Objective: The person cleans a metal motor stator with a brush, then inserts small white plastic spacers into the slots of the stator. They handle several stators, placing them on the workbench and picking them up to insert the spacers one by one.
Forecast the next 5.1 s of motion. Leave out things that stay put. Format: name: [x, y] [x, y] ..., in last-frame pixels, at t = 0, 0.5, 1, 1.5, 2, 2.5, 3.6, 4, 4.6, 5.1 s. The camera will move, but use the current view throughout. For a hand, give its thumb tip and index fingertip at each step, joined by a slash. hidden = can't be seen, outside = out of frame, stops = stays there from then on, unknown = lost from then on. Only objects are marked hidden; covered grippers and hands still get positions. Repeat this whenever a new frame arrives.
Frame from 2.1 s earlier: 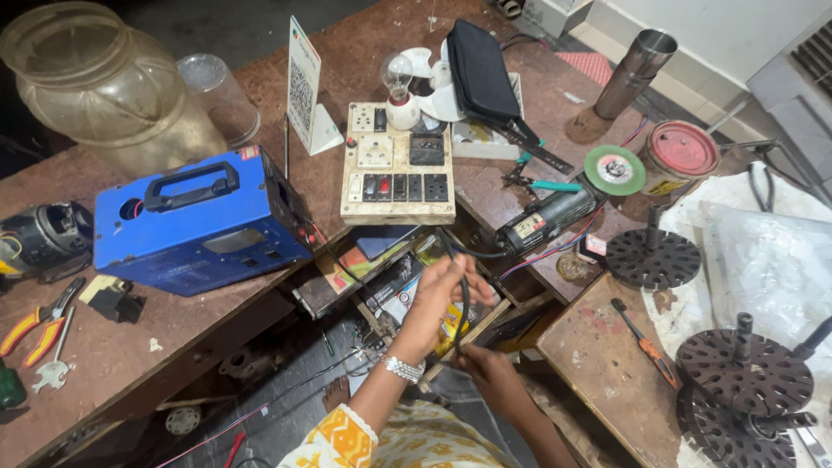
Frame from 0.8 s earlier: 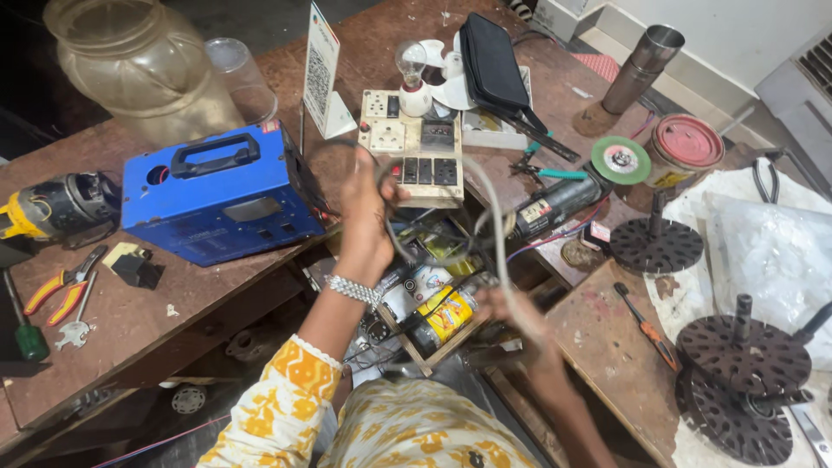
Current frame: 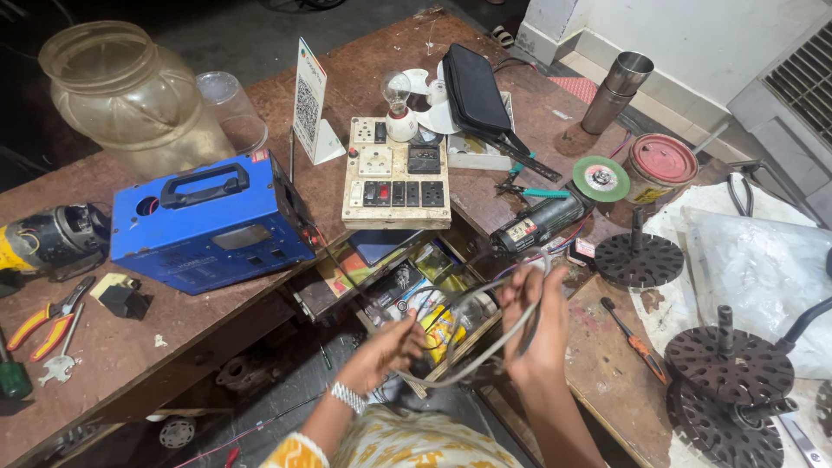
grey and black power cord with plug: [501, 341] [505, 307] [523, 345] [411, 333] [394, 366] [386, 396] [399, 297] [399, 298] [405, 301] [419, 291]
left hand: [412, 312]/[422, 338] [380, 327]/[430, 368] [354, 282]/[366, 276] [414, 322]/[435, 308] [371, 383]/[400, 379] [375, 402]/[399, 403] [356, 311]/[376, 301] [368, 308]/[382, 304] [391, 277]/[394, 283] [415, 219]/[423, 239]
right hand: [569, 272]/[535, 301] [579, 228]/[538, 250] [630, 253]/[599, 293] [431, 335]/[435, 324] [453, 281]/[440, 281] [421, 352]/[417, 349] [444, 202]/[452, 174] [441, 208]/[447, 178] [465, 212]/[475, 195] [459, 219]/[468, 199]

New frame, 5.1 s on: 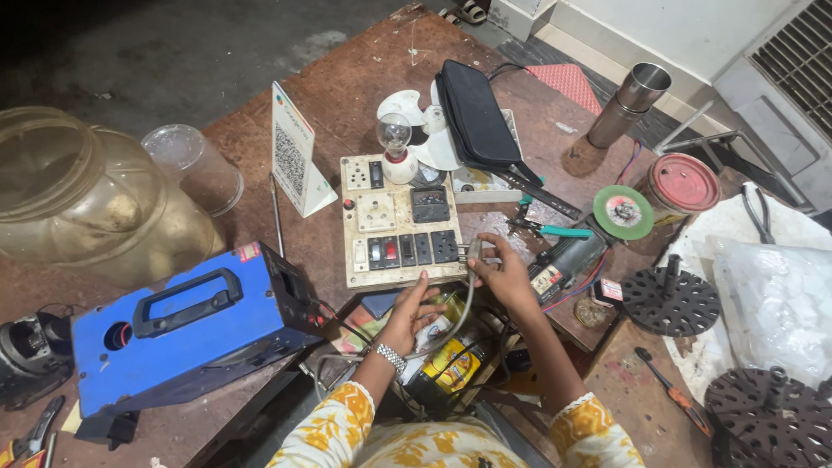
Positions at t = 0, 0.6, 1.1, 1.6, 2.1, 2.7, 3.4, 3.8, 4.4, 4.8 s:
grey and black power cord with plug: [435, 344] [443, 335] [439, 342] [435, 334] [430, 330] [435, 320] [366, 266] [367, 260] [360, 267] [359, 269]
left hand: [425, 269]/[431, 281] [417, 261]/[432, 270] [418, 260]/[436, 271] [420, 259]/[439, 272] [421, 260]/[436, 271] [424, 260]/[436, 272] [398, 296]/[379, 283] [403, 308]/[380, 284] [402, 309]/[382, 287] [402, 319]/[379, 289]
right hand: [471, 262]/[478, 236] [463, 273]/[473, 250] [466, 274]/[476, 250] [459, 260]/[469, 234] [453, 254]/[464, 226] [450, 246]/[456, 215] [363, 178]/[364, 149] [367, 179]/[371, 149] [364, 177]/[369, 162] [358, 164]/[358, 158]

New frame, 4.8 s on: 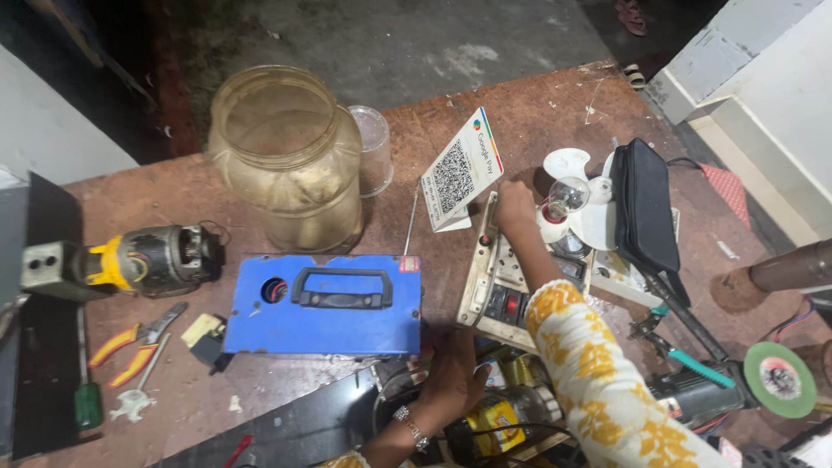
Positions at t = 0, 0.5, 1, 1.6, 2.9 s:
angle grinder with green disc: [705, 390] [705, 390] [705, 390] [705, 395] outside
left hand: [487, 372]/[478, 332] [485, 368]/[481, 338] [610, 439]/[587, 378] [669, 418]/[634, 407] outside
right hand: [498, 199]/[500, 193] [537, 309]/[519, 293] [626, 456]/[620, 439] [681, 432]/[653, 412] outside

